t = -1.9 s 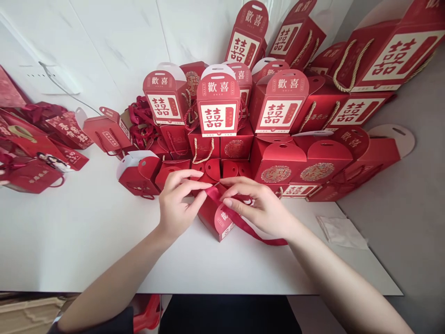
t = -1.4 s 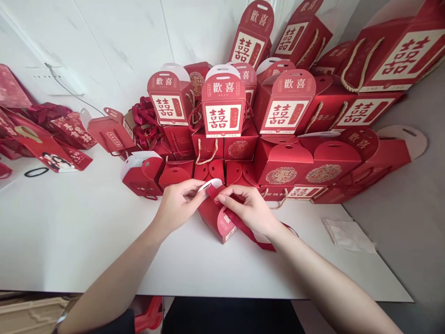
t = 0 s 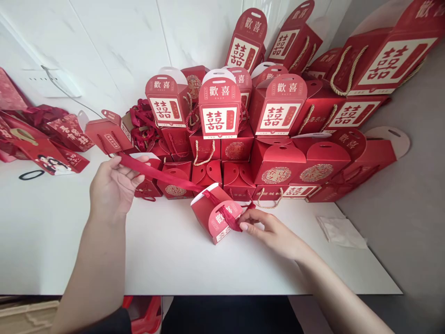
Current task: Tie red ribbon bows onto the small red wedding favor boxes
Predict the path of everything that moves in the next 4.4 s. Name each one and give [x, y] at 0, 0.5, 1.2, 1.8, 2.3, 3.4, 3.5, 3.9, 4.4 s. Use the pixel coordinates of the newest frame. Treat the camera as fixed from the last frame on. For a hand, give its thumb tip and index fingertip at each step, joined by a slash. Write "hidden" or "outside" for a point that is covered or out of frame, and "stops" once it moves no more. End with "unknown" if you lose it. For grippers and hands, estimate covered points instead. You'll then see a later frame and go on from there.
small red wedding favor box: [216, 213] [211, 217] [211, 216] [213, 215] [214, 215] [214, 215] [214, 215] [225, 220] [232, 219]
red satin ribbon: [186, 185] [184, 189] [183, 178] [188, 182] [251, 172] [221, 170] [223, 168] [246, 160] [262, 151]
left hand: [122, 159]/[131, 160] [115, 141]/[117, 145] [176, 133]/[170, 148] [124, 108]/[127, 126] [185, 132]/[191, 132] [226, 147]/[219, 150] [221, 144]/[218, 146] [221, 231]/[246, 194] [231, 226]/[246, 209]
right hand: [240, 224]/[239, 230] [261, 196]/[266, 207] [243, 166]/[247, 175] [267, 197]/[266, 203] [293, 123]/[295, 135] [219, 159]/[225, 174] [223, 158]/[227, 170] [262, 127]/[261, 148] [276, 119]/[282, 141]

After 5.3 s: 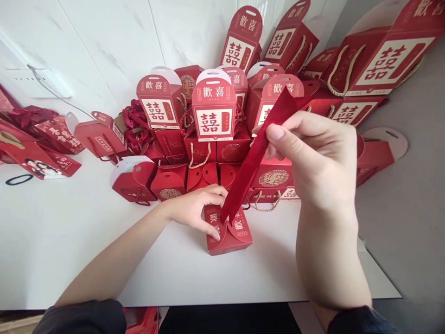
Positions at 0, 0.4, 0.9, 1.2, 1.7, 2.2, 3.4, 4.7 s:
red satin ribbon: [252, 162] [250, 166] [254, 169] [257, 171] [239, 173] [234, 190] [226, 212] [221, 223]
left hand: [218, 240]/[237, 218] [228, 232]/[231, 227] [228, 228]/[231, 210] [228, 228]/[237, 211] [231, 225]/[235, 223] [230, 226]/[232, 225] [232, 227]/[222, 230] [228, 231]/[230, 231]
right hand: [266, 126]/[269, 148] [264, 128]/[267, 152] [275, 134]/[279, 159] [276, 138]/[279, 158] [263, 127]/[253, 147] [247, 212]/[243, 220] [184, 238]/[183, 246] [247, 205]/[248, 217]

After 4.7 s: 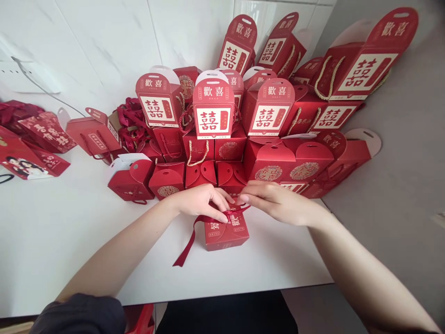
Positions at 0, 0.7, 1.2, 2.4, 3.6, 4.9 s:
red satin ribbon: [221, 216] [224, 213] [223, 214] [228, 219] stops
left hand: [228, 224]/[230, 224] [227, 224]/[217, 226] [223, 223]/[221, 225] [226, 227]/[227, 229] [227, 226]/[225, 229] [229, 226]/[212, 229]
right hand: [246, 198]/[247, 210] [240, 209]/[241, 205] [246, 208]/[247, 216] [245, 231]/[250, 229] [238, 199]/[237, 214] [234, 205]/[251, 219]

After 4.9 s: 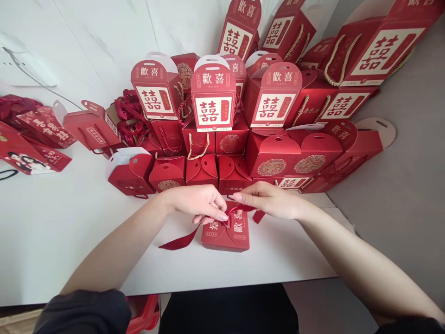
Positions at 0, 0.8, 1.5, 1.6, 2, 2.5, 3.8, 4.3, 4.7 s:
small red wedding favor box: [226, 229] [225, 232] [221, 231] [221, 231] [224, 228] [226, 220] stops
red satin ribbon: [229, 214] [227, 219] [227, 219] [229, 221] [231, 214] [230, 210] [230, 207] [248, 197] [228, 203]
left hand: [229, 221]/[211, 223] [229, 222]/[216, 228] [227, 224]/[236, 226] [227, 226]/[235, 226] [221, 204]/[225, 204] [221, 203]/[221, 205] stops
right hand: [234, 199]/[252, 213] [234, 213]/[240, 216] [233, 238]/[232, 238] [234, 241]/[235, 239] [235, 202]/[227, 203] [233, 200]/[227, 202] [233, 196]/[231, 192] [302, 176]/[292, 166] [235, 200]/[228, 200]

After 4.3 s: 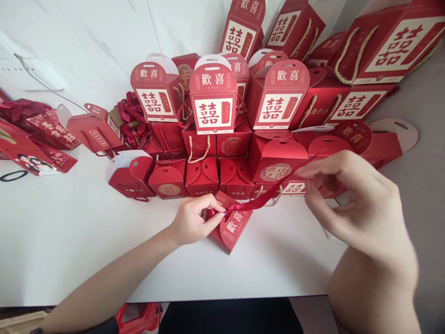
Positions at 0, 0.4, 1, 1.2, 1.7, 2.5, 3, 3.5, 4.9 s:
red satin ribbon: [249, 205] [228, 210] [228, 214] [228, 213] [227, 215] [227, 212] [226, 214] [225, 217] [224, 217]
left hand: [221, 212]/[220, 215] [220, 214]/[221, 215] [223, 215]/[223, 216] [221, 217]/[224, 209] [207, 213]/[205, 215] [207, 211]/[200, 217] [211, 211]/[197, 221] [215, 214]/[199, 221] [215, 230]/[212, 236]
right hand: [309, 185]/[298, 174] [235, 208]/[228, 207] [233, 217]/[236, 213] [235, 212]/[239, 211] [240, 211]/[261, 218] [242, 210]/[260, 220] [246, 208]/[261, 215] [232, 218]/[252, 212] [240, 209]/[251, 214]

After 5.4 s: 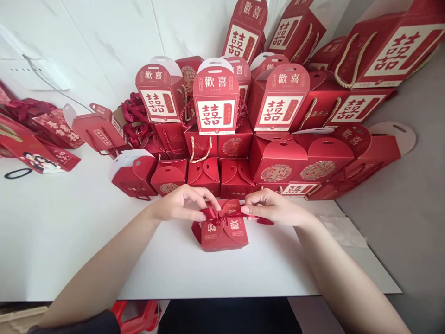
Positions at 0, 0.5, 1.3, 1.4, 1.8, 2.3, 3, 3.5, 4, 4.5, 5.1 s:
small red wedding favor box: [224, 228] [225, 227] [222, 224] [220, 219] [219, 224] stops
left hand: [206, 219]/[205, 221] [206, 217]/[199, 232] [204, 229]/[204, 227] [212, 222]/[210, 228] [219, 210]/[219, 214] [219, 215]/[219, 214] [221, 212]/[222, 215] [220, 209]/[208, 206] [219, 201]/[208, 205] [215, 210]/[219, 203] [215, 206]/[217, 212]
right hand: [243, 211]/[258, 220] [239, 212]/[253, 220] [240, 208]/[253, 217] [240, 207]/[252, 216] [238, 210]/[249, 218] [243, 217]/[232, 220] [223, 201]/[223, 203] [223, 204]/[223, 207] [225, 214]/[221, 216] [224, 212]/[224, 212] [222, 210]/[218, 208]

